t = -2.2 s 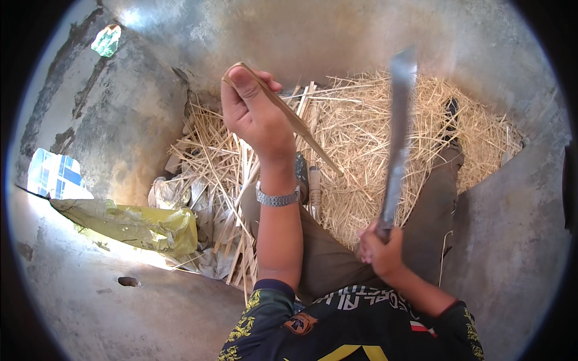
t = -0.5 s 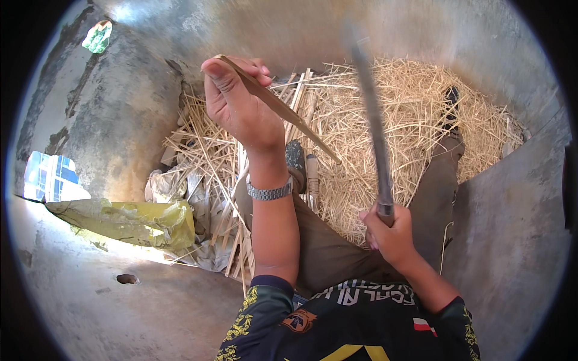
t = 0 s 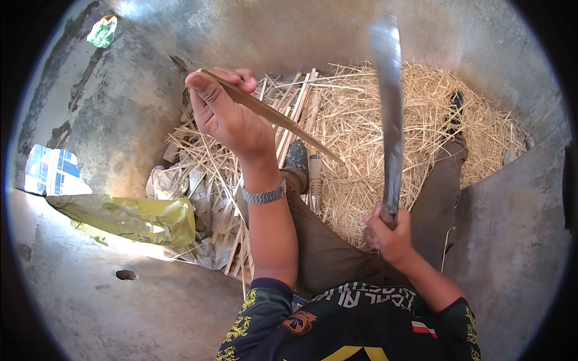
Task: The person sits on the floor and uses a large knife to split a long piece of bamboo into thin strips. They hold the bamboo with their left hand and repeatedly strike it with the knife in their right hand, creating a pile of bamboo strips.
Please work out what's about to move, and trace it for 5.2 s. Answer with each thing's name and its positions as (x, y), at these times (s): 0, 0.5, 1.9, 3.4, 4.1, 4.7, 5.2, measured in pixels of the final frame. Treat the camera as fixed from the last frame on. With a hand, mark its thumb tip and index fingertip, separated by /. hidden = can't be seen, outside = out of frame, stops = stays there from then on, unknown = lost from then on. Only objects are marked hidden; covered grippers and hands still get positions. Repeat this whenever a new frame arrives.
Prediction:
large steel machete: (392, 131) (365, 187) (369, 147) (362, 125) (397, 121) (455, 132) (432, 116)
long tapered bamboo strip: (275, 117) (292, 116) (227, 96) (295, 132) (278, 112) (314, 117) (306, 131)
left hand: (189, 85)/(233, 83) (209, 78)/(256, 81) (225, 63)/(243, 76) (240, 67)/(242, 61) (213, 69)/(237, 67) (261, 50)/(282, 53) (245, 59)/(263, 58)
right hand: (366, 221)/(372, 233) (366, 235)/(374, 244) (360, 213)/(372, 223) (361, 190)/(368, 200) (364, 186)/(374, 200) (379, 196)/(386, 213) (384, 207)/(394, 221)

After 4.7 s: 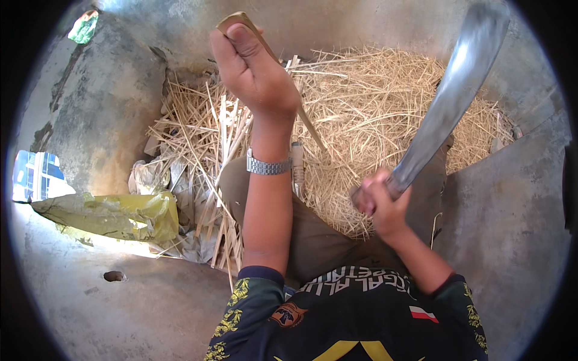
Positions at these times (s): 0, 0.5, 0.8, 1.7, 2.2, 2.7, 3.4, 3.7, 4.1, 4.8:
large steel machete: (443, 117) (418, 100) (331, 158) (333, 153) (334, 164) (335, 139) (329, 162) (314, 144) (338, 169) (323, 165)
long tapered bamboo strip: (294, 99) (285, 115) (285, 106) (233, 37) (275, 108) (284, 119) (262, 93) (269, 96) (276, 96) (270, 104)
left hand: (239, 30)/(261, 34) (221, 40)/(241, 39) (221, 35)/(242, 38) (229, 38)/(242, 43) (208, 46)/(223, 44) (220, 41)/(235, 43) (192, 50)/(212, 49) (193, 53)/(210, 51) (195, 51)/(214, 50) (193, 46)/(209, 47)
right hand: (364, 182)/(371, 199) (370, 193)/(381, 207) (348, 206)/(356, 212) (353, 196)/(360, 201) (342, 204)/(349, 207) (332, 181)/(339, 189) (332, 196)/(339, 198) (327, 170)/(337, 176) (345, 195)/(348, 199) (337, 193)/(341, 199)

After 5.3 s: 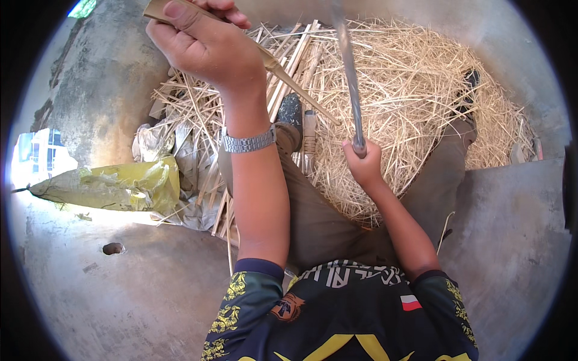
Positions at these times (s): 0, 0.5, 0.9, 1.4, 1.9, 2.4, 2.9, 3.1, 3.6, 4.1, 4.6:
large steel machete: (350, 81) (352, 125) (357, 147) (350, 146) (345, 132) (342, 135) (348, 134) (345, 138) (343, 139) (347, 145) (340, 87)
long tapered bamboo strip: (271, 65) (270, 60) (285, 63) (276, 63) (261, 64) (264, 64) (266, 62) (256, 63) (264, 68) (260, 63) (263, 73)
left hand: (169, 4)/(193, 1) (168, 8)/(191, 7) outside/(201, 1) (164, 4)/(207, 3) (135, 25)/(197, 16) (136, 23)/(197, 12) (133, 26)/(193, 14) (130, 34)/(189, 20) (141, 19)/(196, 11) (135, 24)/(194, 11) (147, 9)/(200, 12)
right hand: (345, 146)/(352, 157) (355, 164)/(358, 171) (356, 169)/(358, 177) (352, 170)/(357, 177) (352, 166)/(355, 174) (352, 165)/(355, 172) (351, 164)/(354, 169) (352, 172)/(356, 174) (352, 165)/(354, 172) (350, 172)/(352, 176) (342, 153)/(347, 160)

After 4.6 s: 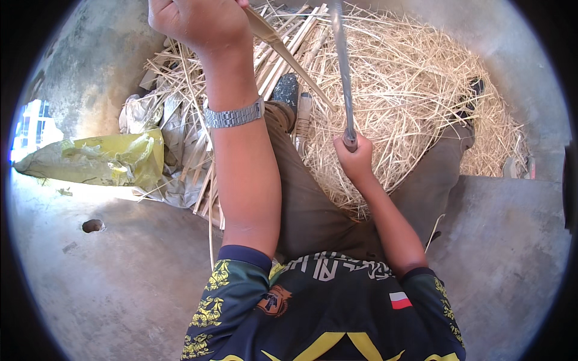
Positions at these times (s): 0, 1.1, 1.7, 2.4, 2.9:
large steel machete: (344, 72) (339, 117) (345, 110) (356, 129) (357, 125)
long tapered bamboo strip: (274, 41) (197, 125) (204, 134) (202, 130) (209, 114)
right hand: (337, 140)/(341, 148) (345, 148)/(348, 151) (350, 137)/(353, 138) (352, 153)/(353, 157) (357, 150)/(358, 154)

